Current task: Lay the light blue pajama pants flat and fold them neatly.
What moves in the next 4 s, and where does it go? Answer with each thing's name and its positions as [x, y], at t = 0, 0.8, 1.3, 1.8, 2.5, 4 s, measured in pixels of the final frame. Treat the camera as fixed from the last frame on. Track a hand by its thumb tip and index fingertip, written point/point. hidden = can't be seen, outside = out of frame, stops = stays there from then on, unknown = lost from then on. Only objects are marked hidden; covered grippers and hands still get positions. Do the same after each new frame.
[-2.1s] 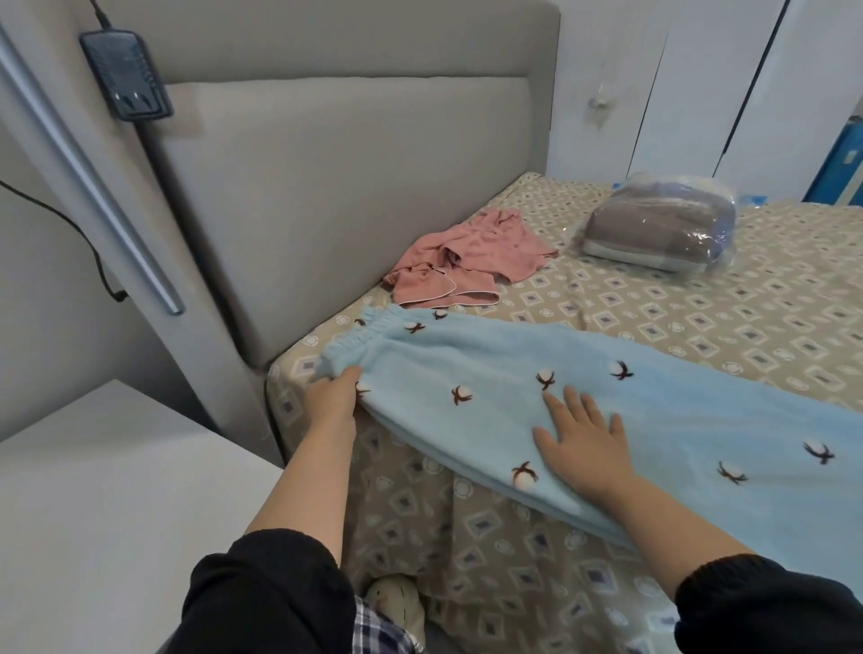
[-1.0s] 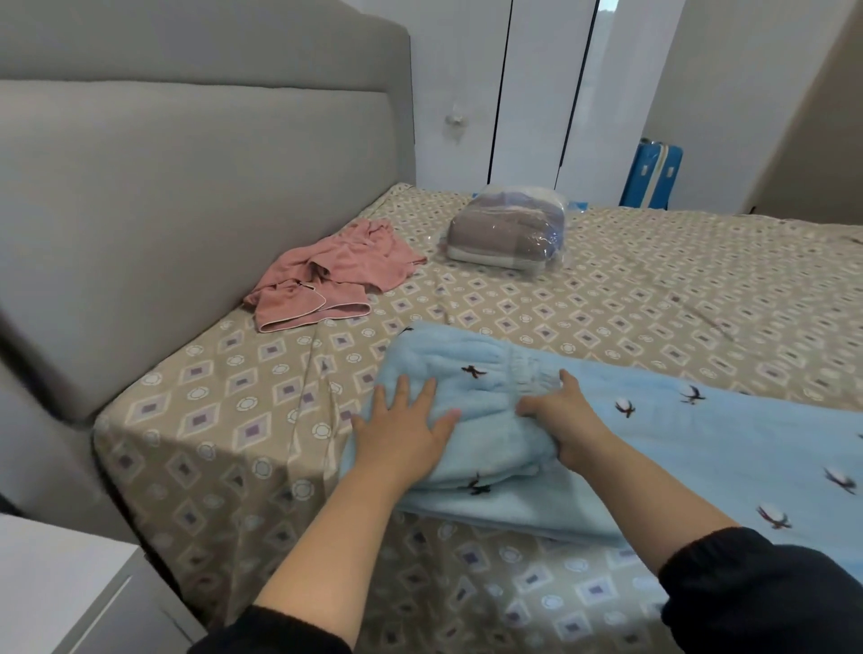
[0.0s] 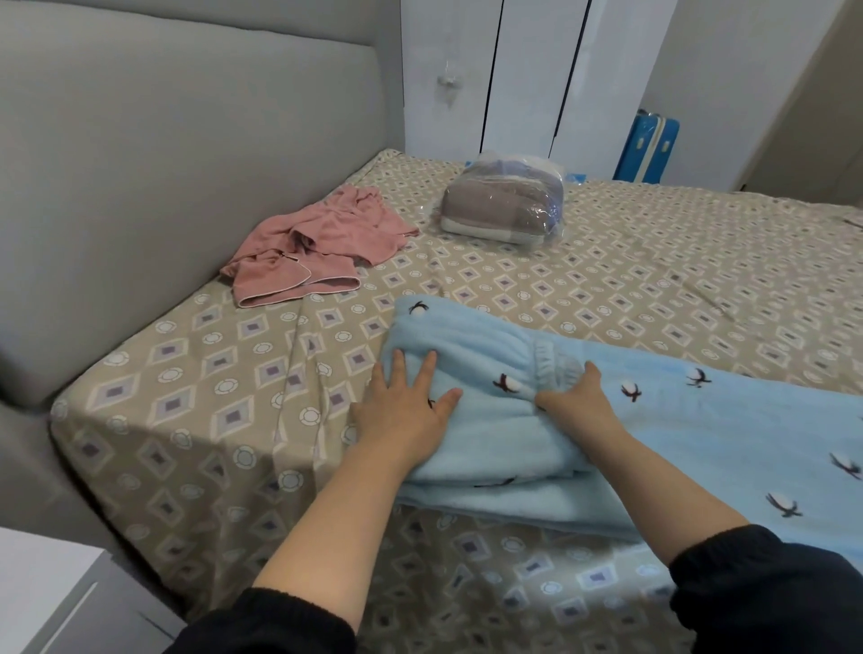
light blue pajama pants: [634, 432] [471, 431] [513, 425] [575, 427] [591, 454] [578, 428]
left hand: [453, 385]/[427, 345] [409, 401]/[389, 375] [411, 366]/[398, 329] [486, 423]/[466, 368] [479, 434]/[465, 375] [317, 362]/[318, 356]
right hand: [529, 394]/[586, 358] [410, 300]/[436, 315] [457, 307]/[466, 289] [540, 317]/[545, 344] [497, 351]/[504, 326] [476, 403]/[506, 363]

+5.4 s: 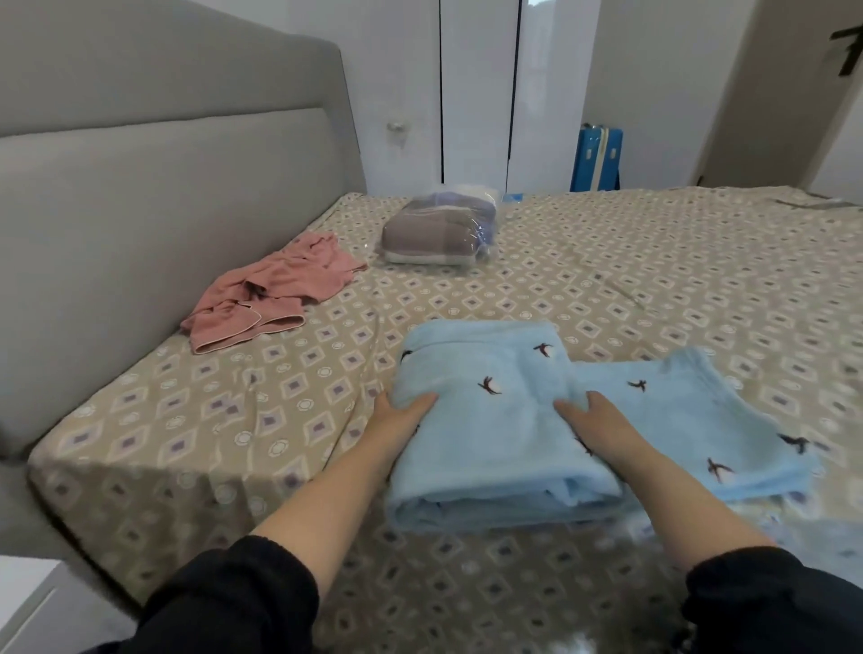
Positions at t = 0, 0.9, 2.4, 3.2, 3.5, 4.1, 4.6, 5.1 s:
light blue pajama pants: [539, 425] [492, 438] [521, 432] [525, 420] [524, 425] [514, 421] [394, 428] [532, 388]
left hand: [436, 392]/[401, 384] [426, 377]/[408, 383] [441, 388]/[420, 346] [474, 431]/[467, 383] [459, 416]/[449, 376] [428, 409]/[415, 397] [299, 389]/[293, 370] [480, 271]/[489, 281]
right hand: [554, 400]/[562, 410] [401, 337]/[428, 335] [511, 387]/[556, 369] [510, 421]/[504, 385] [544, 397]/[561, 361] [521, 420]/[529, 389] [409, 426]/[435, 397] [579, 344]/[555, 358]

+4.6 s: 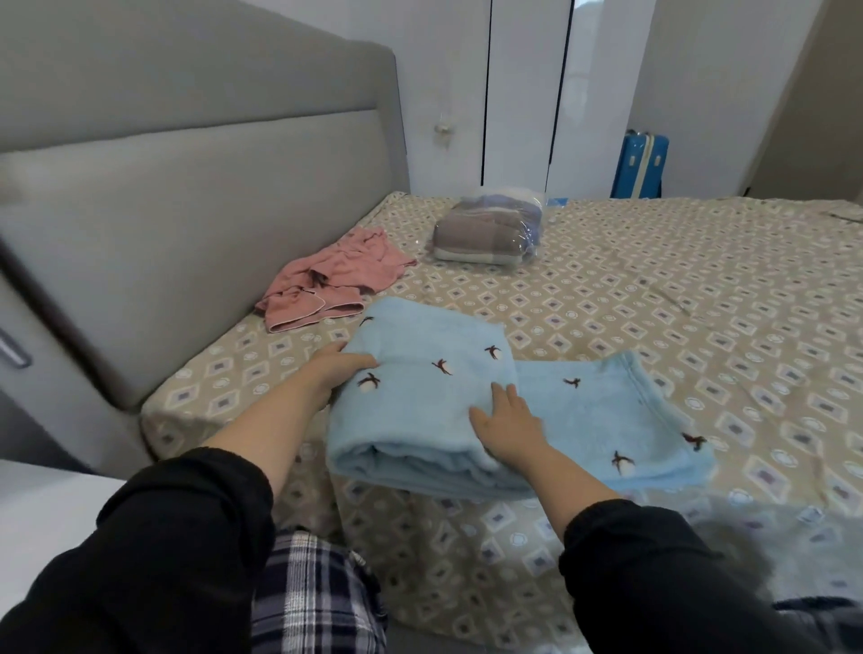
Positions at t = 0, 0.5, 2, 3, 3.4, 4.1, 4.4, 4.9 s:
light blue pajama pants: [458, 405] [593, 374] [562, 377] [530, 401] [523, 398] [520, 385] [528, 386] [530, 383]
left hand: [381, 363]/[372, 348] [557, 266]/[563, 275] [530, 402]/[582, 367] [465, 372]/[441, 340] [459, 387]/[446, 361] [467, 413]/[461, 425] [473, 431]/[464, 430] [462, 436]/[462, 437]
right hand: [471, 404]/[493, 381] [636, 339]/[612, 350] [705, 344]/[725, 328] [517, 335]/[522, 316] [500, 325]/[506, 349] [482, 337]/[492, 352] stops

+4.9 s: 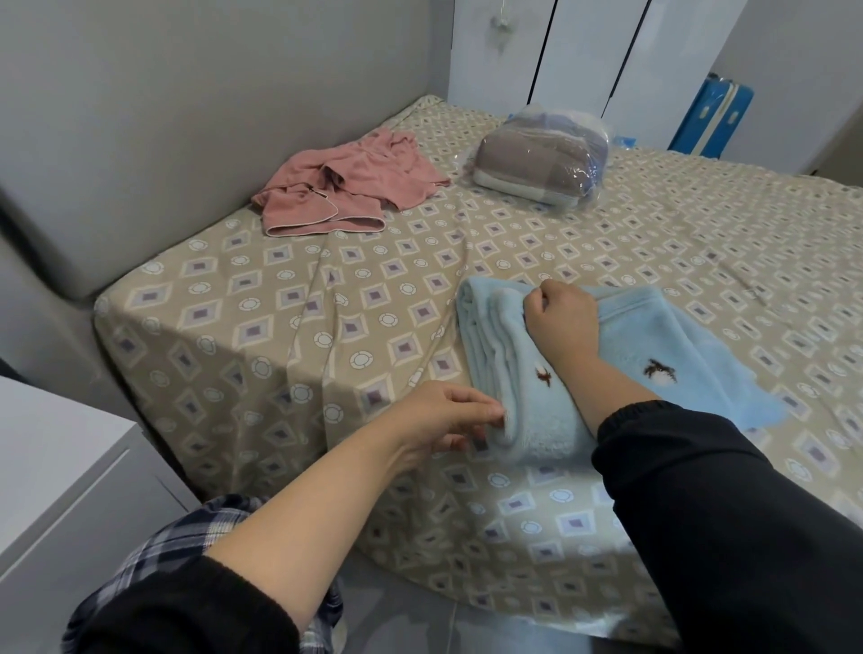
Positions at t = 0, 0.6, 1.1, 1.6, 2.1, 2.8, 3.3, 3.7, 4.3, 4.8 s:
light blue pajama pants: [600, 361] [604, 364] [606, 361] [598, 382] [587, 385] [589, 385] [585, 385] [576, 376] [660, 311] [685, 311]
left hand: [504, 414]/[505, 416] [517, 453]/[507, 457] [517, 370]/[499, 382] [580, 336]/[563, 312] [563, 351]/[542, 301] [553, 350]/[540, 304] [548, 350]/[527, 296] [536, 364]/[481, 357] [653, 223]/[649, 176] [708, 158]/[794, 80]
right hand: [542, 295]/[549, 315] [543, 294]/[552, 317] [537, 288]/[550, 313] [676, 309]/[681, 318] [641, 283]/[641, 291] [626, 298]/[637, 272] [591, 343]/[594, 306] [595, 340]/[601, 302] [698, 230]/[826, 23] [793, 218]/[846, 161]

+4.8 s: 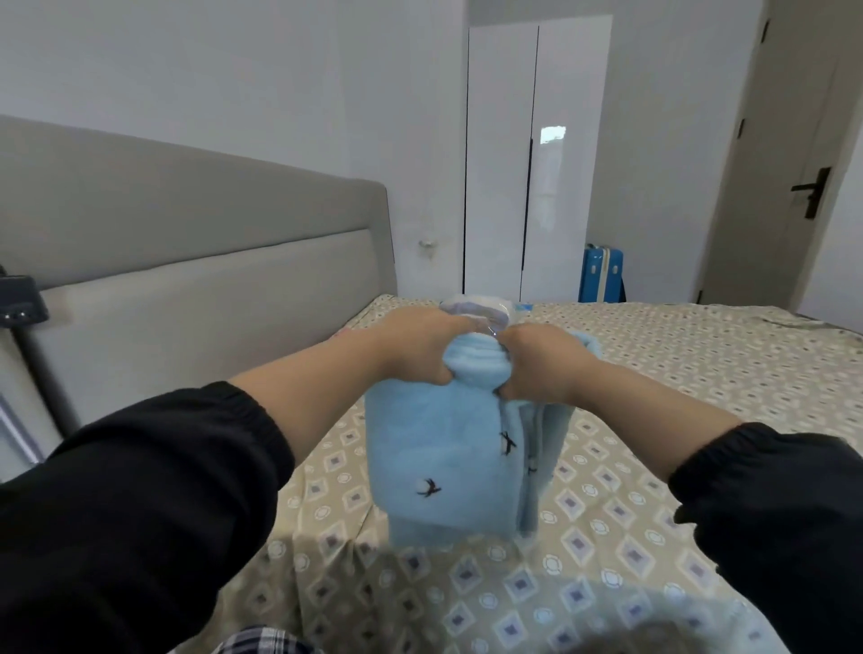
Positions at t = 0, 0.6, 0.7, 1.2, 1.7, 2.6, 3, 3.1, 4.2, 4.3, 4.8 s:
light blue pajama pants: [465, 438] [497, 353] [498, 342] [600, 311] outside outside outside outside outside outside outside
left hand: [448, 369]/[476, 332] [467, 321]/[472, 305] [470, 312]/[474, 297] [564, 256]/[568, 249] outside outside outside outside outside outside outside
right hand: [500, 385]/[503, 361] [528, 321]/[523, 311] [533, 314]/[528, 302] [673, 260]/[657, 247] outside outside outside outside outside outside outside

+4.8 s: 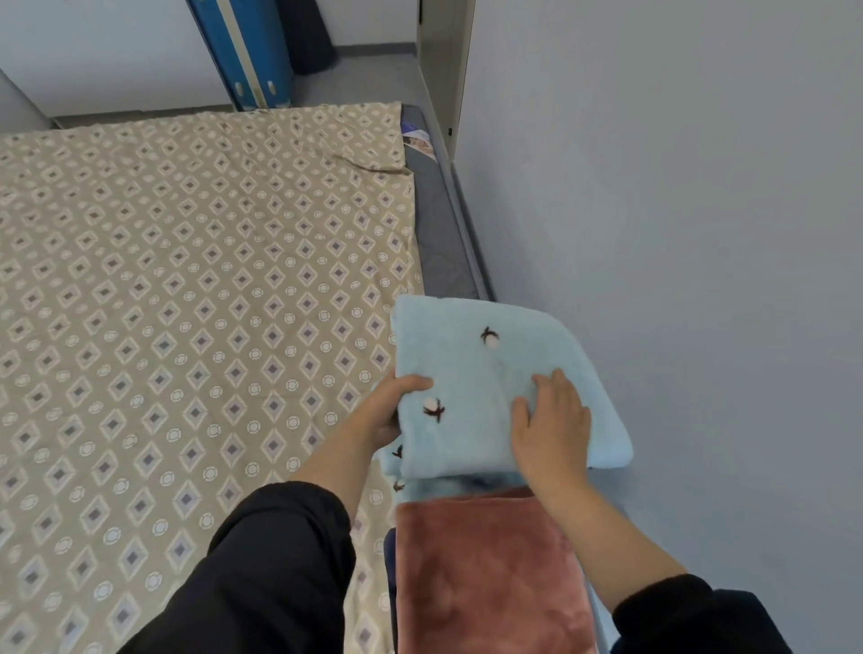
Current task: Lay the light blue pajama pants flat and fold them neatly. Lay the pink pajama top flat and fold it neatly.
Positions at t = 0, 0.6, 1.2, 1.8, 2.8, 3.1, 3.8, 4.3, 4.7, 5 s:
light blue pajama pants: [492, 384] [449, 415] [449, 405] [449, 405] hidden hidden hidden hidden hidden hidden
left hand: [440, 391]/[438, 374] [407, 441]/[377, 398] [314, 522]/[294, 447] outside unknown
right hand: [523, 396]/[541, 371] [468, 453]/[480, 421] [358, 497]/[382, 428] outside unknown

